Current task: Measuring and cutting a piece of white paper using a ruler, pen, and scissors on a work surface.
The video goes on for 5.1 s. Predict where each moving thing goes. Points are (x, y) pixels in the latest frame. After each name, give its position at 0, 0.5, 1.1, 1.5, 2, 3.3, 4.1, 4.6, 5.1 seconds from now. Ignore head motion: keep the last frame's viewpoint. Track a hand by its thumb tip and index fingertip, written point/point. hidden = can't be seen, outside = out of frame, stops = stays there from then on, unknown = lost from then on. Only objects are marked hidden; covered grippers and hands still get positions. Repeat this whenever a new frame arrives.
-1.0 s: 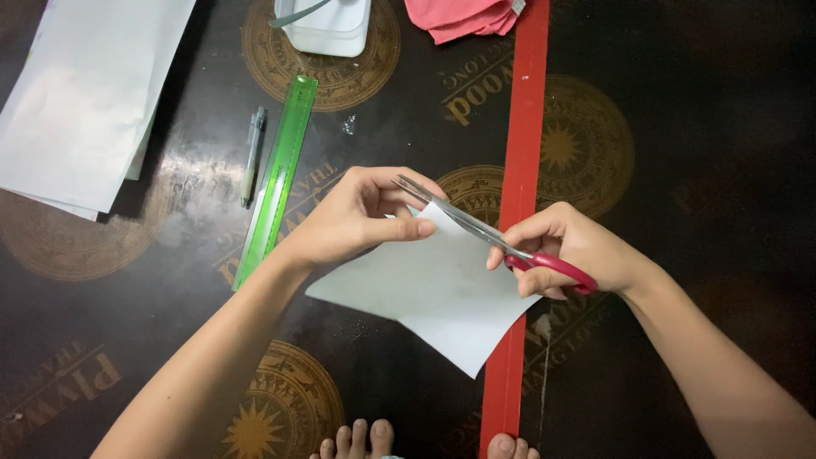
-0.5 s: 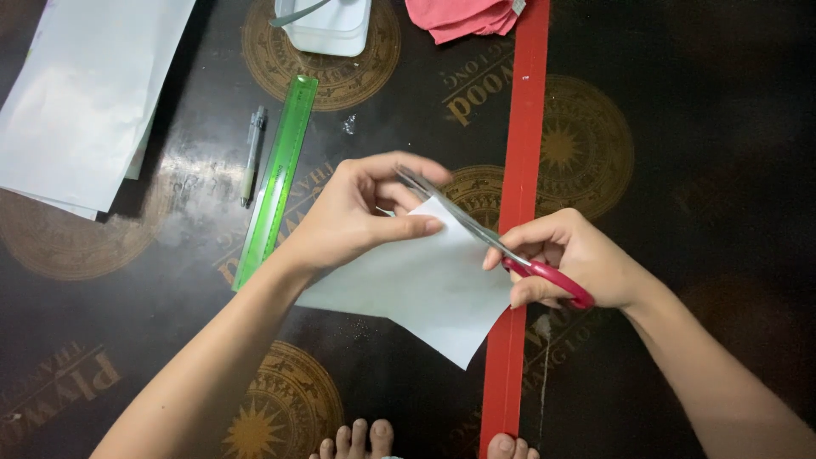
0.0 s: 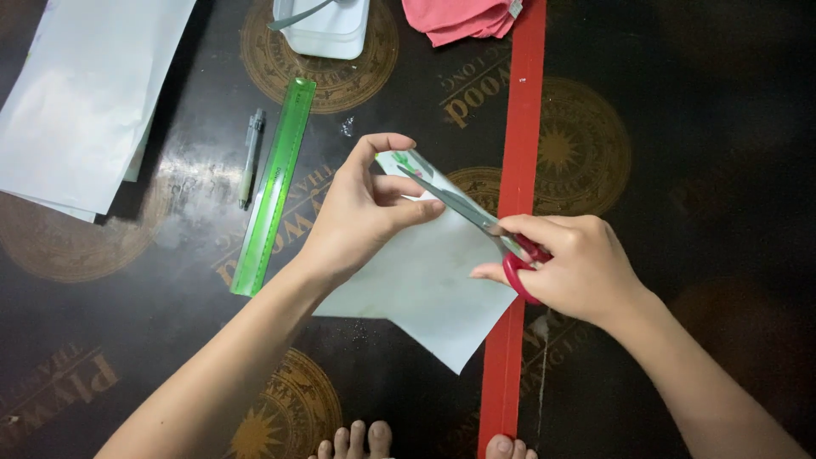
red-handled scissors: (487, 226) (481, 222) (486, 237) (485, 237) (481, 234) (544, 270) (474, 260) (467, 255) (465, 249)
white paper sheet: (423, 274) (427, 274) (423, 279) (426, 279) (423, 277) (456, 279) (406, 314) stops
white paper half-sheet: hidden hidden hidden hidden hidden (516, 204) (534, 269) stops
left hand: (440, 211)/(414, 149) (436, 213)/(408, 132) (424, 200)/(410, 131) (422, 204)/(414, 139) (420, 203)/(414, 137) (481, 274)/(544, 151) (437, 231)/(433, 236) (443, 218)/(442, 223) (443, 218)/(441, 225)
right hand: (481, 268)/(498, 233) (481, 258)/(499, 229) (479, 284)/(478, 262) (476, 285)/(479, 264) (472, 283)/(474, 261) (535, 313)/(516, 297) (459, 276)/(463, 282) (453, 269)/(456, 273) (449, 269)/(453, 270)

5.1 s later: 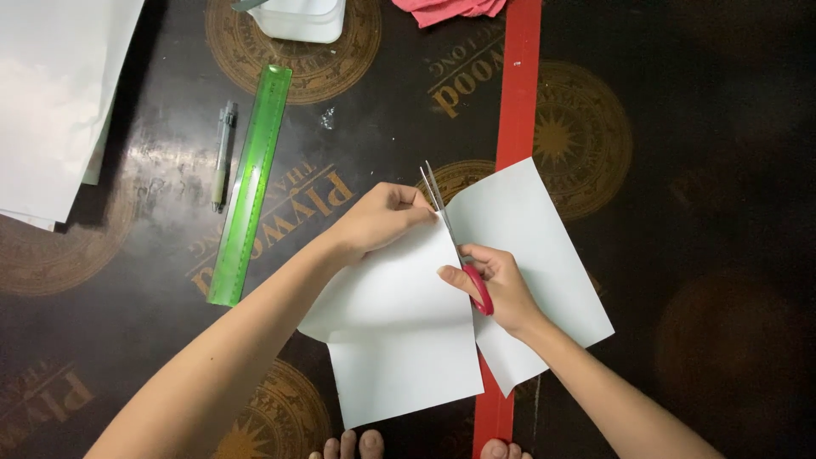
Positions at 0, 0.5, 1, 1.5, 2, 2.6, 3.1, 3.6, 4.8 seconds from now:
red-handled scissors: (458, 249) (458, 246) (458, 244) (456, 242) (525, 212) (550, 219) (548, 210) (548, 211) (541, 214)
white paper sheet: (395, 315) (395, 315) (395, 315) (394, 313) (382, 314) (363, 304) (272, 181) (86, 116) (310, 226)
left hand: (434, 218)/(432, 225) (436, 215)/(429, 223) (437, 211)/(430, 221) (435, 209)/(428, 218) (414, 219)/(414, 219) (357, 228)/(356, 199) (175, 121)/(178, 130) (23, 185)/(32, 189) (290, 180)/(278, 195)
right hand: (441, 270)/(446, 270) (442, 268)/(446, 268) (440, 265)/(444, 263) (440, 267)/(446, 261) (494, 235)/(507, 215) (537, 252)/(550, 220) (525, 237)/(544, 208) (527, 237)/(542, 216) (526, 244)/(538, 220)

